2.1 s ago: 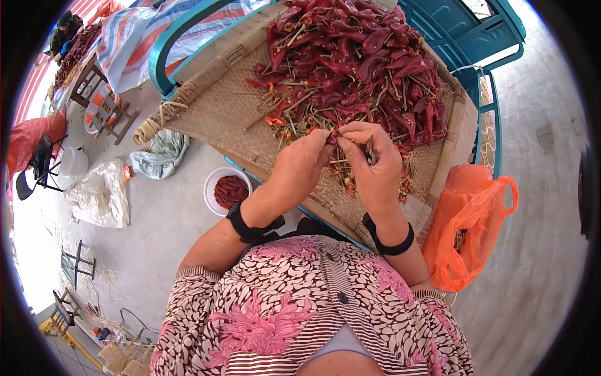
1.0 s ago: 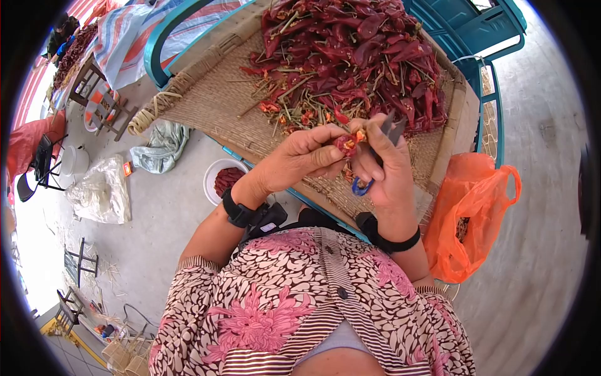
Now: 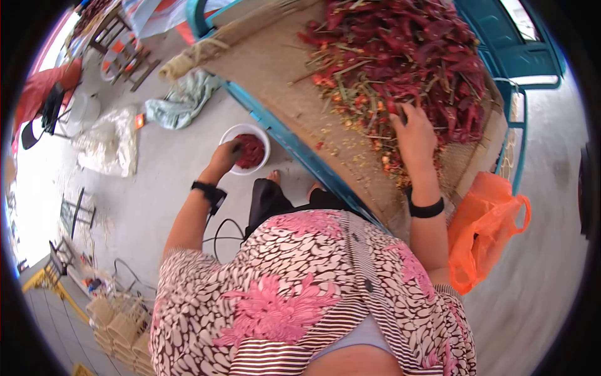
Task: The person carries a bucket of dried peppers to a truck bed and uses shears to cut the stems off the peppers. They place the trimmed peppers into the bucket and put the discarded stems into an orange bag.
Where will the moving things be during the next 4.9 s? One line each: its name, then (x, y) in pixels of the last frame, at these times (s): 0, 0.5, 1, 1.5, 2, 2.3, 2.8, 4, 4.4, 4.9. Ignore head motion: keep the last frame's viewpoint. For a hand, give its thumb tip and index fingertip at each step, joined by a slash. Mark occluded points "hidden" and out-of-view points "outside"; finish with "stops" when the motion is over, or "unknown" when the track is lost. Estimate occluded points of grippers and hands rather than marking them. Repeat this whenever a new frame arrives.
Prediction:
small shears with blue handle: (452, 159) (438, 149) (424, 139) (421, 140) (417, 131) (414, 145) (436, 139) (418, 151) (405, 162) (440, 146)
small bright red pepper: (392, 108) (406, 101) (404, 119) (393, 121) (386, 116) (391, 127) (293, 160) hidden hidden hidden
dried red pepper: hidden hidden hidden hidden hidden hidden hidden (392, 92) (403, 109) (408, 125)
left hand: (242, 152)/(244, 145) (271, 125)/(277, 107) (391, 125)/(403, 110) (395, 127)/(395, 120) (389, 123)/(386, 124) (390, 128)/(393, 135) (290, 165)/(292, 164) (366, 121)/(366, 102) (405, 121)/(408, 109) (402, 133)/(403, 121)
right hand: (395, 116)/(401, 107) (407, 113)/(411, 101) (408, 132)/(411, 119) (404, 131)/(408, 123) (395, 125)/(400, 123) (411, 131)/(404, 130) (418, 137)/(418, 132) (414, 110)/(407, 111) (396, 131)/(387, 132) (426, 126)/(421, 120)

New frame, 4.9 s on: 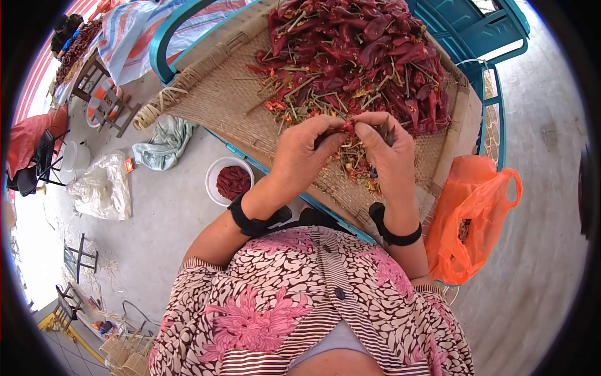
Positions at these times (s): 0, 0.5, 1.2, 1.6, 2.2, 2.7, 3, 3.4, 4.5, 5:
small shears with blue handle: (383, 139) (370, 162) (362, 161) (359, 153) (354, 161) (366, 148) (365, 151) (364, 151) (389, 138) (382, 146)
dried red pepper: (347, 128) (340, 134) (327, 131) (329, 122) (323, 128) (322, 132) (316, 134) (313, 136) (265, 166) (215, 179)
left hand: (343, 137)/(344, 125) (311, 112)/(343, 122) (299, 108)/(336, 117) (316, 120)/(340, 125) (322, 132)/(333, 128) (315, 125)/(327, 116) (312, 130)/(319, 124) (314, 134)/(310, 133) (254, 168)/(257, 162) (217, 187)/(219, 182)
right hand: (363, 124)/(360, 119) (370, 122)/(362, 124) (342, 150)/(336, 130) (343, 143)/(334, 127) (338, 149)/(330, 142) (339, 141)/(338, 133) (339, 145)/(341, 137) (342, 137)/(344, 134) (377, 135)/(373, 129) (344, 112)/(350, 105)

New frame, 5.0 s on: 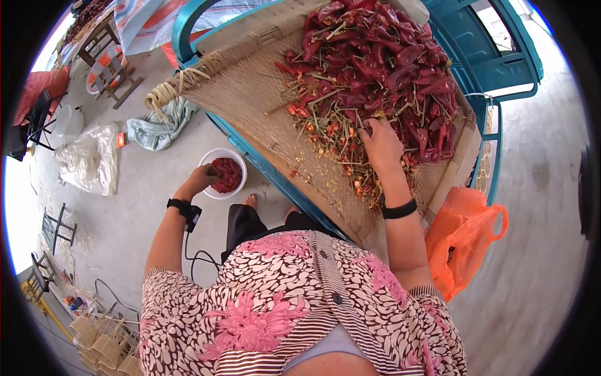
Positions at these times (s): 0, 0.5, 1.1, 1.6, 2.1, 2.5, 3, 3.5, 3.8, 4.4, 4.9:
small shears with blue handle: (395, 171) (387, 177) (374, 200) (372, 202) (379, 198) (384, 194) (391, 189) (372, 185) (387, 190) (380, 203) (414, 170)
dried red pepper: hidden (374, 121) (374, 142) (371, 147) (345, 123) (215, 169) hidden hidden hidden hidden hidden
dried red pepper: hidden hidden hidden hidden hidden (394, 121) (392, 141) (351, 161) (353, 173) (354, 183) (331, 194)
left hand: (215, 180)/(217, 175) (235, 188)/(240, 187) (370, 148)/(377, 148) (367, 149)/(367, 148) (342, 121)/(338, 114) (217, 169)/(218, 161) (229, 183)/(229, 177) (347, 172)/(351, 152) (351, 170)/(359, 165) (352, 180)/(358, 182) (325, 196)/(336, 190)
right hand: (362, 130)/(368, 125) (384, 136)/(375, 143) (380, 162)/(366, 170) (378, 162)/(364, 167) (376, 122)/(379, 108) (395, 129)/(395, 126) (391, 153)/(394, 152) (352, 175)/(360, 169) (367, 173)/(366, 160) (372, 176)/(372, 175) (398, 159)/(397, 157)

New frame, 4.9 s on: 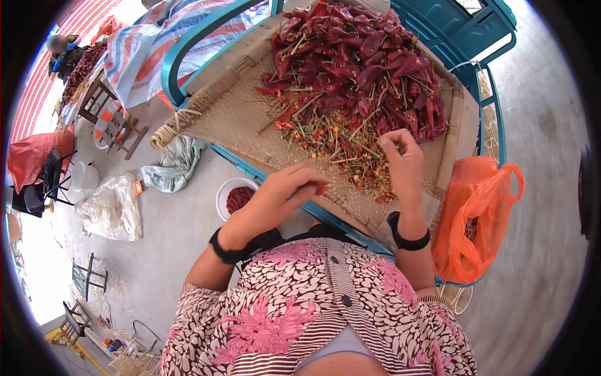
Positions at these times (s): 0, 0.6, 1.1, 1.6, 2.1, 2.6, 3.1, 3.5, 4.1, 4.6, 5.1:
small shears with blue handle: (400, 149) hidden hidden (359, 150) (387, 174) (410, 195) (395, 198) (399, 168) (402, 131) (403, 107) (385, 95)
dried red pepper: (319, 188) (228, 200) hidden hidden hidden hidden hidden hidden hidden hidden hidden
dark red dried pepper: hidden hidden (346, 104) (327, 156) (363, 160) (383, 171) (370, 165) (309, 160) (224, 195) hidden hidden
left hand: (314, 190)/(324, 183) (228, 201)/(233, 198) (248, 206)/(250, 204) (327, 144)/(324, 124) (366, 166)/(369, 145) (378, 178)/(377, 170) (373, 172)/(372, 169) (312, 168)/(316, 148) (224, 202)/(225, 191) (243, 199)/(247, 190) (300, 169)/(311, 146)
right hand: (381, 143)/(381, 141) (334, 109)/(327, 96) (339, 108)/(350, 98) (334, 149)/(336, 134) (376, 165)/(380, 160) (402, 165)/(400, 170) (395, 156)/(391, 162) (391, 149)/(390, 148) (380, 134)/(384, 132) (365, 95)/(355, 87) (364, 88)/(365, 83)

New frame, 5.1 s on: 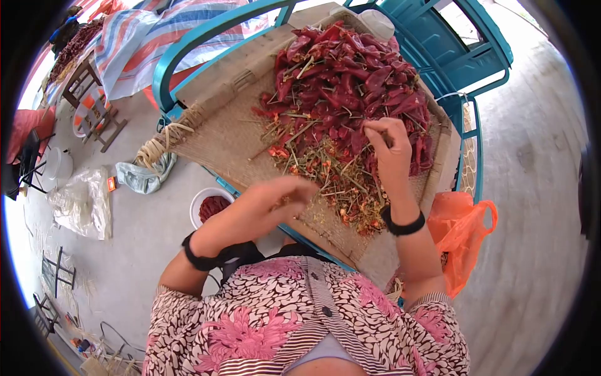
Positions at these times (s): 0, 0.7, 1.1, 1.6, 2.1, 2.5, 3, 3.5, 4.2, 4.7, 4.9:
small shears with blue handle: (388, 141) (381, 186) (379, 190) (372, 215) (370, 230) (370, 215) (369, 198) (368, 182) (360, 208) (361, 195) (351, 203)
dark red dried pepper: (359, 139) (347, 174) (350, 179) (350, 189) (348, 205) (268, 242) (214, 216) hidden hidden hidden hidden
left hand: (301, 211)/(313, 188) (358, 183)/(350, 160) (354, 189)/(350, 167) (353, 195)/(353, 191) (350, 214)/(357, 208) (274, 255)/(279, 238) (219, 221)/(213, 207) (318, 211)/(330, 184) (334, 190)/(339, 166) (333, 183)/(332, 168) (331, 177)/(332, 178)
right hand: (368, 131)/(370, 125) (362, 175)/(360, 169) (362, 179)/(364, 177) (373, 180)/(370, 182) (372, 187)/(366, 186) (372, 187)/(370, 184) (357, 153)/(366, 146) (347, 181)/(349, 178) (352, 182)/(347, 176) (346, 180)/(350, 179) (343, 181)/(346, 181)

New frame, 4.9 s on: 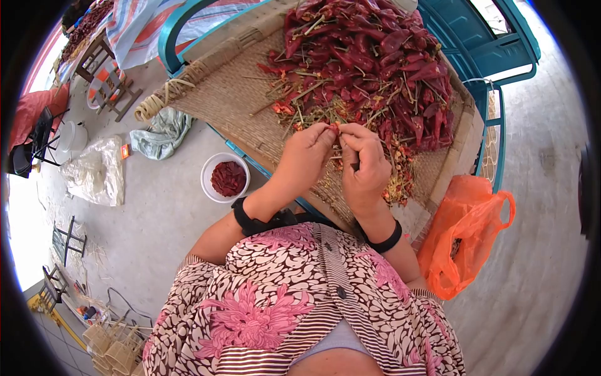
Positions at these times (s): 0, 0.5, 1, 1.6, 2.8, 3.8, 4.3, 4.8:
small shears with blue handle: (356, 164) (365, 176) hidden hidden hidden hidden hidden (355, 183)
dried red pepper: (333, 130) (331, 156) (225, 190) hidden hidden hidden hidden hidden
broad dried red pepper: hidden hidden hidden (425, 70) (210, 177) hidden hidden hidden
plump dried red pepper: hidden hidden hidden hidden (438, 71) (340, 130) (324, 143) (327, 139)
left hand: (336, 133)/(337, 135) (329, 151)/(336, 160) (223, 192)/(229, 192) (245, 201)/(252, 196) (213, 182)/(211, 172) (340, 142)/(347, 123) (338, 153)/(336, 113) (337, 156)/(339, 120)
right hand: (348, 137)/(351, 137) (371, 126)/(367, 129) (399, 112)/(404, 109) (419, 80)/(418, 81) (428, 75)/(437, 84) (370, 142)/(367, 132) (352, 142)/(355, 124) (351, 159)/(350, 154)

